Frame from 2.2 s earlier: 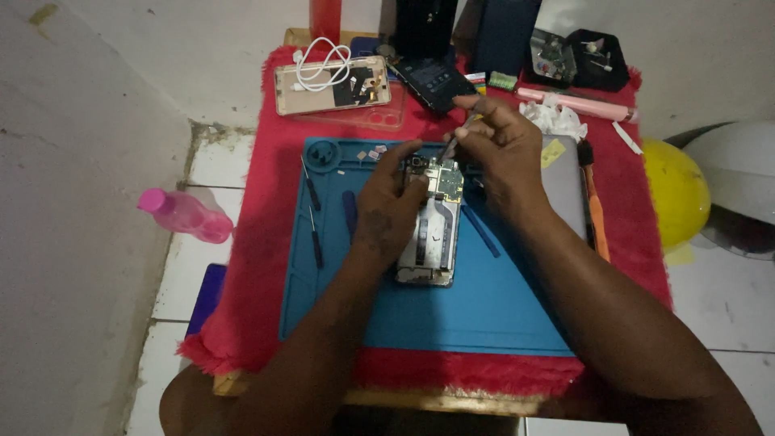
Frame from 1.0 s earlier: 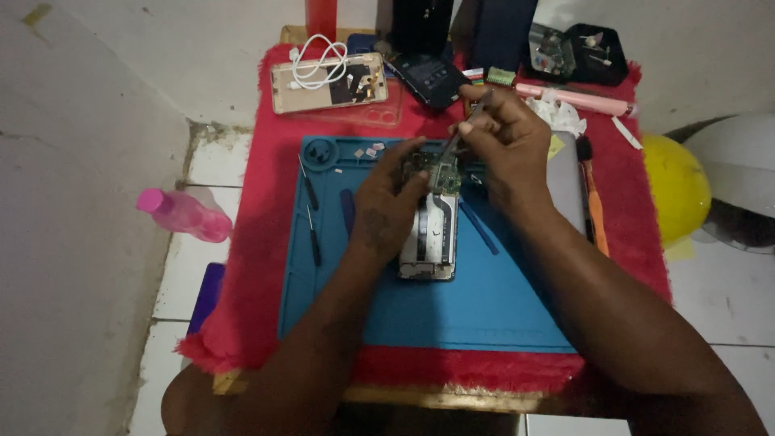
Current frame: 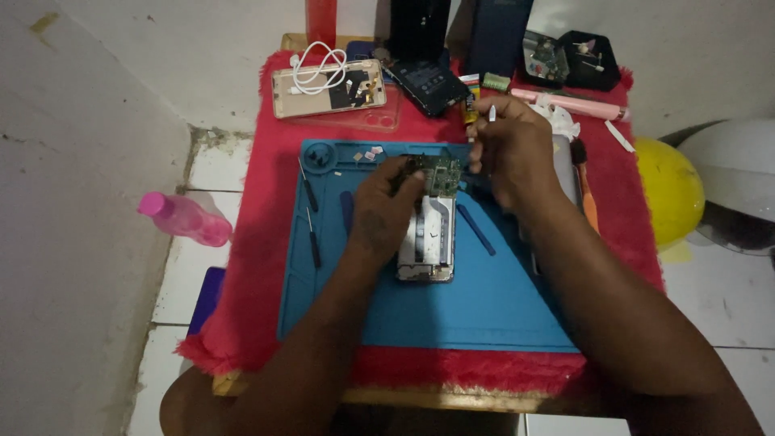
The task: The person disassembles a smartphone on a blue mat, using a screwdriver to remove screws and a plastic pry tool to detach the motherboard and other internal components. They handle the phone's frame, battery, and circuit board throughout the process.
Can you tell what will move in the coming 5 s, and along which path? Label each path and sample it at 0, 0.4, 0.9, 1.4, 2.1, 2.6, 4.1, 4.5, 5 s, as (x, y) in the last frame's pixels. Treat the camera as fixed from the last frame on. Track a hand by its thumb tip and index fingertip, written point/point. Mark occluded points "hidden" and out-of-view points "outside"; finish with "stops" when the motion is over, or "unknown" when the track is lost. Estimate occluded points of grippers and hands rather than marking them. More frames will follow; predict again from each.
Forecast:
green phone motherboard: (437, 174) (434, 175) (432, 176) (432, 175) (428, 174) (428, 170) (480, 179) (499, 190) (496, 204)
metal tweezers: (489, 121) (471, 129) hidden hidden hidden hidden hidden hidden hidden
left hand: (424, 175)/(429, 167) (415, 171)/(424, 163) (416, 170)/(423, 164) (404, 167)/(419, 163) (405, 158)/(412, 151) (401, 157)/(419, 152) (405, 166)/(422, 149) (412, 174)/(427, 149) (416, 179)/(417, 139)
right hand: (485, 122)/(478, 99) (447, 144)/(443, 132) (439, 159)/(440, 158) (439, 167)/(440, 166) (441, 159)/(443, 162) (445, 154)/(443, 159) (487, 162)/(492, 163) (496, 170)/(513, 174) (492, 186)/(500, 183)

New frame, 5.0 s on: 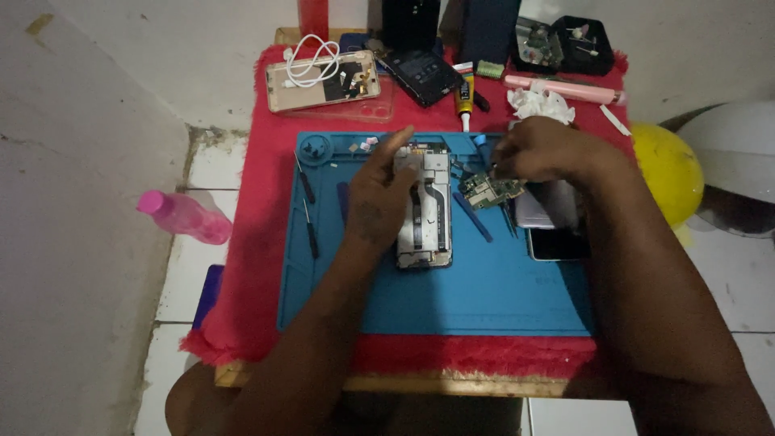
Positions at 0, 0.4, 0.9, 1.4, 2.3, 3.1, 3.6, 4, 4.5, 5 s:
opened smartphone frame: (425, 206) (425, 206) (429, 210) (431, 215) (437, 231) (441, 238) stops
red spray bottle: (314, 16) (314, 16) (314, 16) (314, 16) (314, 16) (314, 16) (314, 16) (314, 16) outside outside
left hand: (410, 165)/(410, 126) (420, 163)/(405, 129) (419, 165)/(408, 139) (432, 171)/(416, 151) (427, 172)/(426, 169) (427, 166)/(421, 164) (395, 92)/(381, 53) (322, 0)/outside outside outside
right hand: (487, 172)/(496, 169) (492, 172)/(497, 164) (489, 165)/(490, 141) (484, 180)/(466, 156) (466, 193)/(463, 185) (461, 164)/(462, 161) (409, 101)/(398, 79) (354, 23)/outside outside outside

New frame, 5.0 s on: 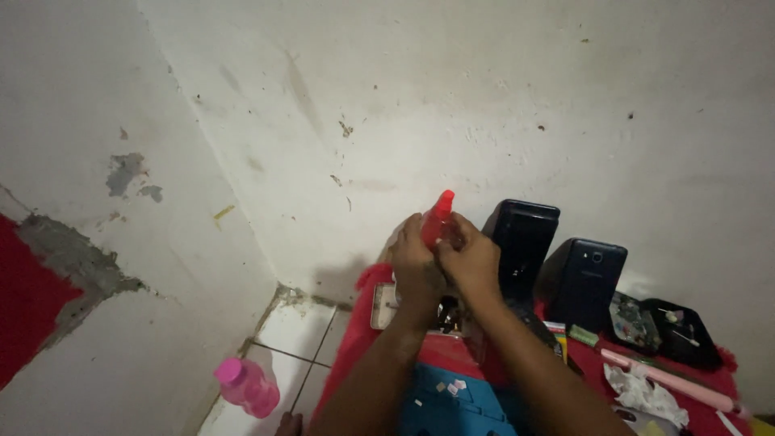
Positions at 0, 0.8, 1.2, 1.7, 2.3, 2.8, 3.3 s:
red spray bottle: (436, 224) (465, 249) (542, 378) outside outside outside outside
left hand: (441, 239)/(420, 215) (482, 271)/(453, 244) (565, 419)/(521, 375) outside/(546, 422) outside/(555, 407) outside/(566, 413) outside
right hand: (438, 240)/(451, 212) (475, 267)/(486, 226) (532, 405)/(573, 340) outside/(620, 412) outside/(597, 432) outside outside

